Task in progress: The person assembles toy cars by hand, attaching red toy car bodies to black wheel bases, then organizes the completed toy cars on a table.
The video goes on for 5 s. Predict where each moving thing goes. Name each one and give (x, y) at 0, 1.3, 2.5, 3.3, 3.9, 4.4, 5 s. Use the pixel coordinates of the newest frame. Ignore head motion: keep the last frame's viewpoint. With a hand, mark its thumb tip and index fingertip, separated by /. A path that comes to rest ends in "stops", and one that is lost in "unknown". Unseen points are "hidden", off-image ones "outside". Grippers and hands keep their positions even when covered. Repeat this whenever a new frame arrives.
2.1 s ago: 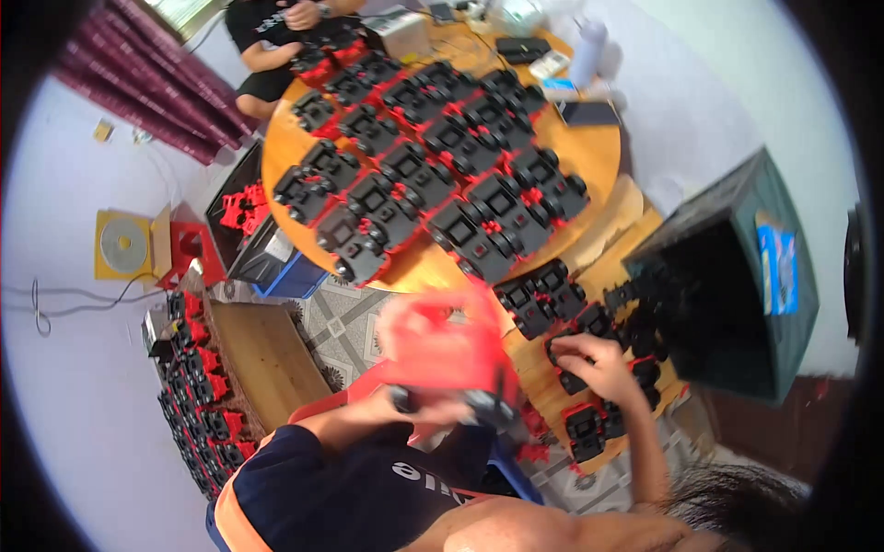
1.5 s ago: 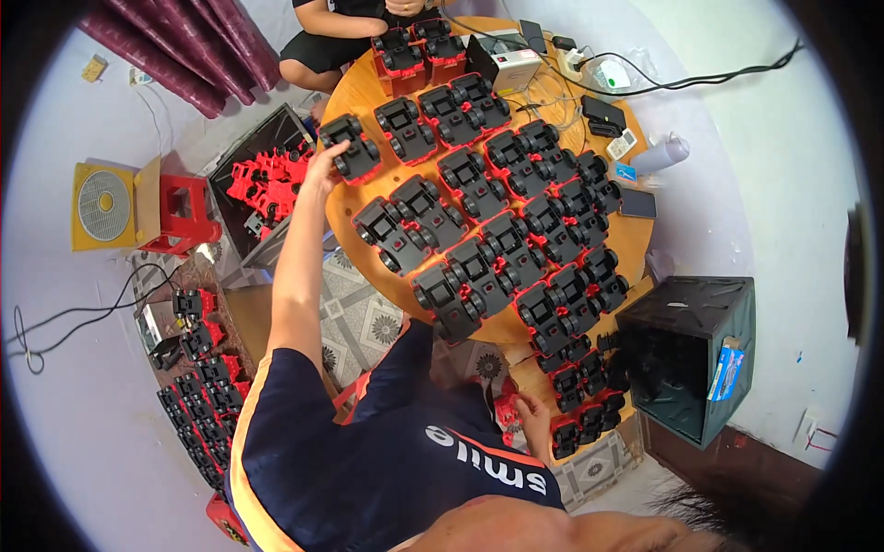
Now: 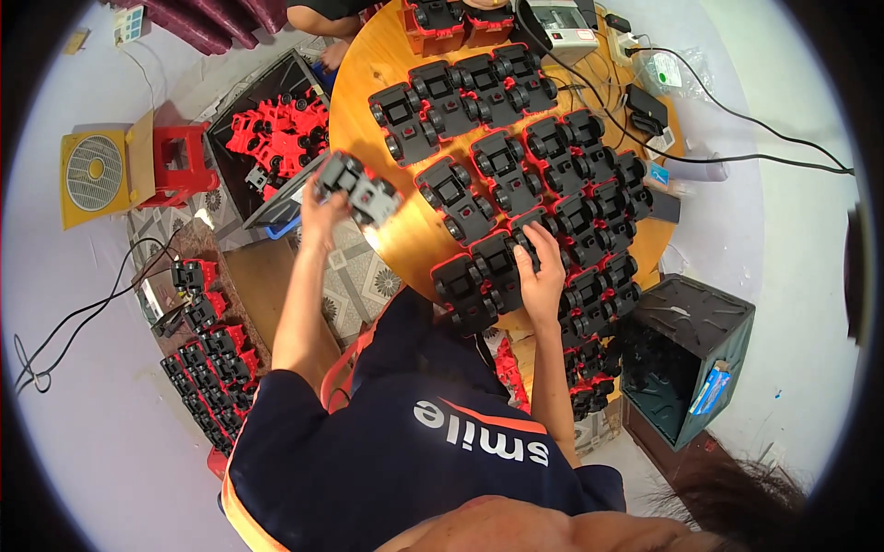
red and black toy car: (358, 190) (409, 251) (431, 225) stops
red and black toy car: hidden hidden (570, 320) (664, 272) (643, 251) stops
red and black toy car: hidden hidden (554, 334) (548, 379) (456, 326) (470, 293) (493, 311)
red and black toy car: (598, 362) (598, 362) (598, 362) (598, 362) (598, 362) (598, 362) (583, 351)
left hand: (345, 192)/(323, 171) (383, 237)/(374, 217) (539, 327)/(531, 317) (505, 388)/(506, 358) (430, 304)/(408, 292) (413, 280)/(409, 272) (551, 372)/(529, 354)
right hand: (519, 247)/(527, 227) (505, 306)/(511, 296) (564, 333)/(577, 307) (654, 285)/(660, 269) (645, 273)/(656, 255) (621, 366)/(628, 359) (578, 365)/(599, 358)

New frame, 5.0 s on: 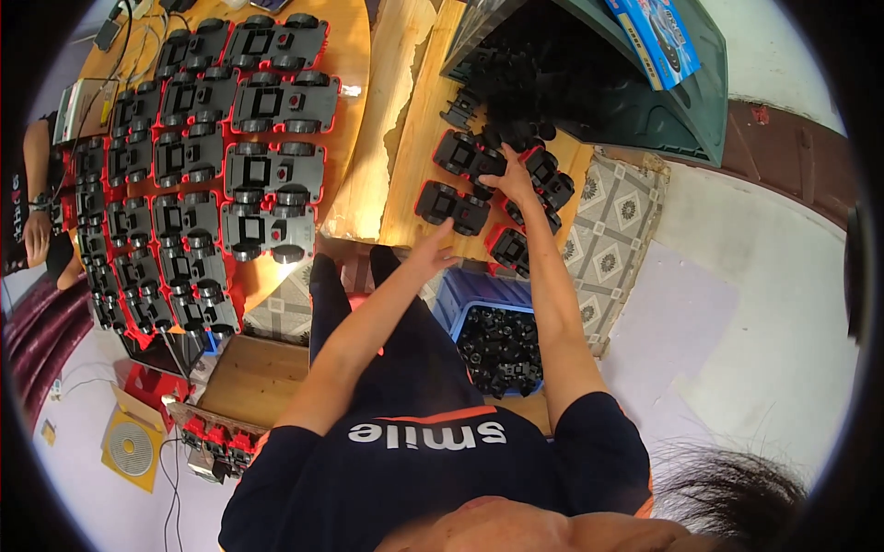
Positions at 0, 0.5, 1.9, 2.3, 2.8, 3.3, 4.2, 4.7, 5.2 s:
red and black toy car: (453, 207) (399, 162) (384, 131) stops
red and black toy car: (470, 157) (400, 119) (391, 90) stops
red and black toy car: (512, 250) hidden (514, 252) (400, 211) (376, 172) stops
red and black toy car: (539, 166) (539, 166) (535, 172) (560, 164) (422, 239) (365, 216) stops
red and black toy car: hidden (534, 214) (534, 214) (534, 214) (534, 214) (531, 209) (481, 164) (554, 198) (554, 198)
left hand: (448, 222)/(423, 222) (397, 167)/(381, 168) (502, 255)/(486, 242) (387, 216)/(368, 209) (346, 209)/(328, 221) (358, 229)/(328, 227) (437, 283)/(419, 265) (490, 252)/(486, 228) (586, 162)/(597, 141)
right hand: (482, 177)/(502, 143) (424, 129)/(427, 108) (549, 186)/(548, 173) (573, 183)/(576, 166) (443, 234)/(435, 215) (502, 219)/(526, 207) (468, 172)/(477, 165) (545, 233)/(543, 224) (539, 225)/(538, 226)

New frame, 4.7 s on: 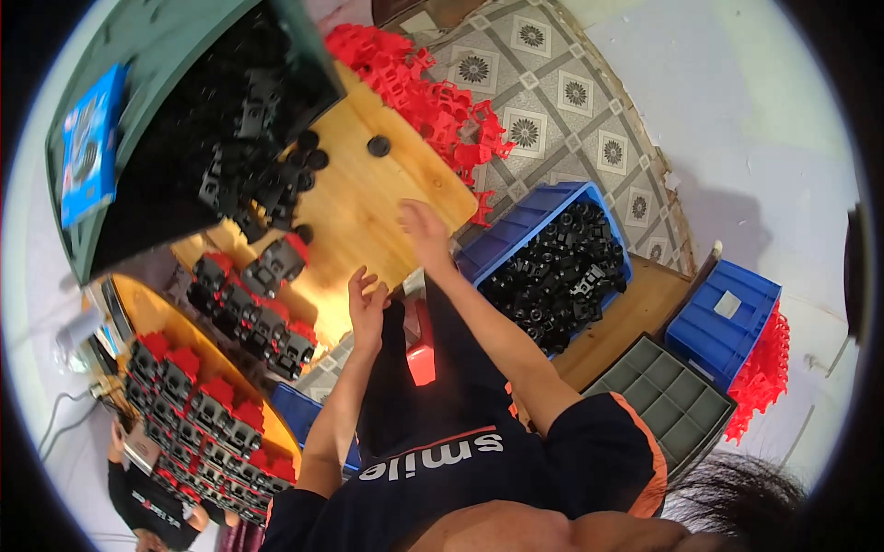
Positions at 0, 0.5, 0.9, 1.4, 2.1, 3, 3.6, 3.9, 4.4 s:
red and black toy car: (278, 262) (278, 262) (278, 262) (278, 262) (278, 262) (278, 302) (286, 297) (269, 434) (261, 543)
stack of red car bodies: hidden (409, 87) (382, 108) (391, 120) (452, 189) (373, 191) stops
left hand: (384, 284)/(366, 266) (402, 84)/(383, 58) (374, 97)/(358, 62) (369, 111)/(365, 84) (427, 178)/(406, 141) (303, 304)/(304, 294) (302, 285)/(286, 287) (292, 389)/(279, 371) (262, 535)/(264, 533)
right hand: (407, 211)/(402, 202) (458, 163)/(462, 161) (397, 150)/(416, 163) (401, 159)/(401, 160) (476, 258)/(485, 232) (327, 297)/(305, 258) (343, 291)/(318, 241) (341, 388)/(278, 347) (289, 469)/(266, 450)

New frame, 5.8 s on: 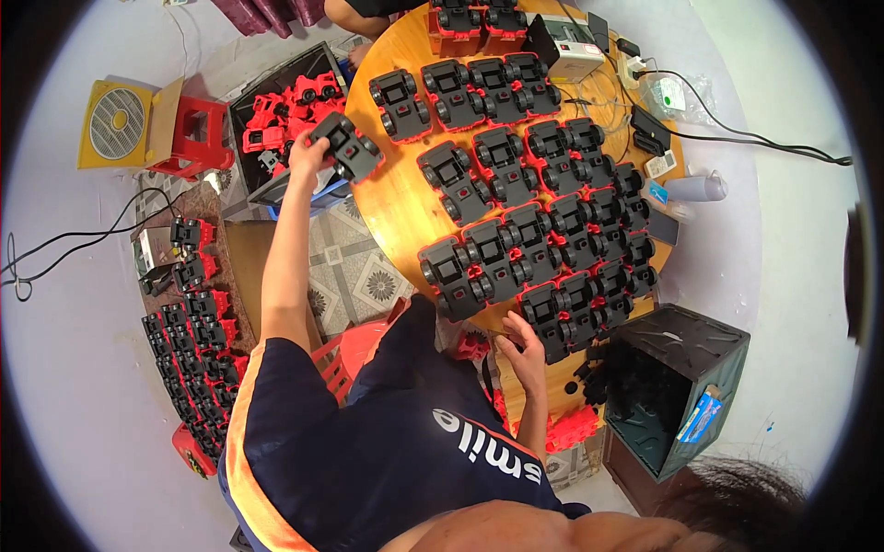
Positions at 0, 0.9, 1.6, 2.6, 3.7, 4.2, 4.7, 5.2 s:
red and black toy car: (347, 148) (348, 106) hidden hidden hidden hidden hidden hidden
red toy car body: hidden hidden (537, 426) (521, 431) (462, 421) (457, 425) (464, 407) (464, 406)
black wheel base: hidden hidden hidden hidden (431, 440) (459, 436) (462, 428) (472, 428)
left hand: (326, 141)/(315, 130) (337, 132)/(298, 120) (522, 426)/(539, 411) (524, 416)/(531, 409) (466, 407)/(472, 399) (461, 408)/(470, 408) (467, 396)/(474, 391) (468, 393)/(476, 394)
right hand: (498, 338)/(511, 312) (495, 381)/(508, 365) (544, 436)/(539, 428) (499, 434)/(521, 436) (425, 444)/(426, 447) (451, 443)/(461, 447) (448, 416)/(470, 420) (459, 421)/(468, 425)

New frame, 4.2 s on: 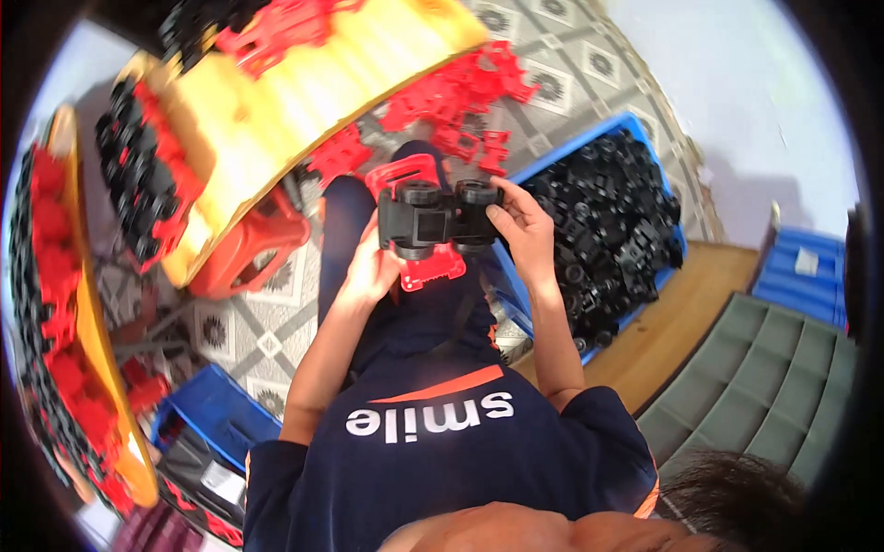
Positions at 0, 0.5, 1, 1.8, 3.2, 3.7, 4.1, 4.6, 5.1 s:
red toy car body: (418, 228) (371, 227) (361, 234) (349, 226) (259, 122) (211, 70) (193, 69) (194, 77) (194, 77)
black wheel base: (437, 218) (370, 250) (340, 228) (359, 209) (252, 113) (205, 60) (187, 61) (181, 69) (181, 69)
red toy car body: (256, 46) (256, 46) (256, 46) (256, 46) (256, 46) (310, 23) (336, 54) (356, 147) (355, 233)
left hand: (388, 225)/(396, 197) (355, 226)/(354, 207) (338, 230)/(352, 203) (346, 232)/(316, 191) (245, 117)/(224, 143) (198, 62)/(193, 100) (181, 64)/(184, 115) (330, 155)/(317, 135) (331, 229)/(326, 198)
right hand: (493, 213)/(499, 181) (396, 263)/(365, 217) (381, 243)/(374, 221) (391, 233)/(407, 218) (304, 42)/(306, 1) (338, 42)/(341, 0) (373, 82)/(367, 64) (434, 234)/(429, 221) (549, 212)/(548, 204)

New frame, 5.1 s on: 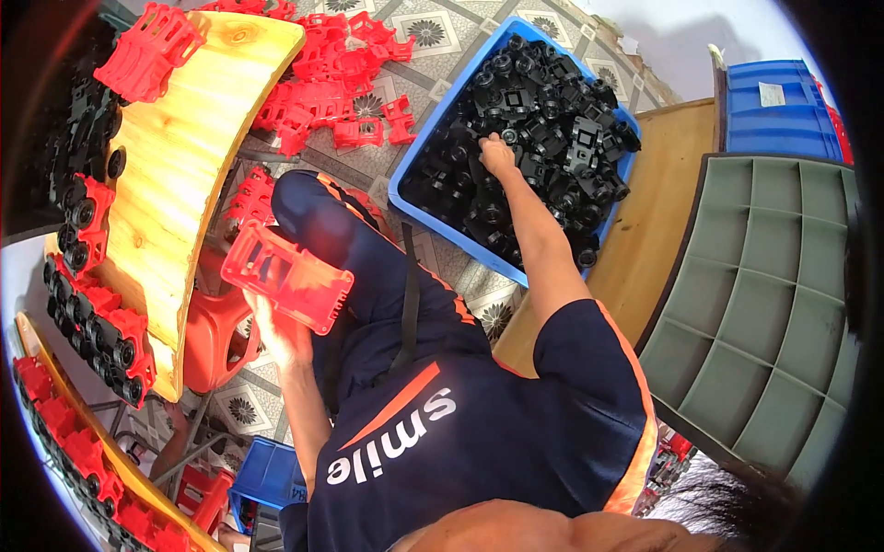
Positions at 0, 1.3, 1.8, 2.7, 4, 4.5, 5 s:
stack of red car bodies: (149, 52) (149, 52) (149, 52) (149, 52) (145, 55) (134, 58) (130, 50)
red toy car body: (287, 277) (308, 280) (276, 260) (243, 279) (106, 237) (103, 251) (103, 251)
black wheel base: (483, 163) (246, 307) (236, 272) (227, 288) (92, 241) (87, 248) (87, 248)
red toy car body: hidden hidden hidden hidden (174, 56) (200, 81) (273, 263)
left hand: (257, 290)/(248, 258) (280, 273)/(269, 238) (263, 268)/(238, 242) (249, 267)/(210, 257) (152, 206)/(90, 204) (184, 47)/(173, 45) (221, 215)/(292, 179)
right hand: (491, 154)/(487, 147) (289, 245)/(272, 221) (314, 263)/(284, 251) (284, 262)/(276, 212) (192, 41)/(192, 9) (235, 58)/(223, 52) (333, 207)/(324, 200)

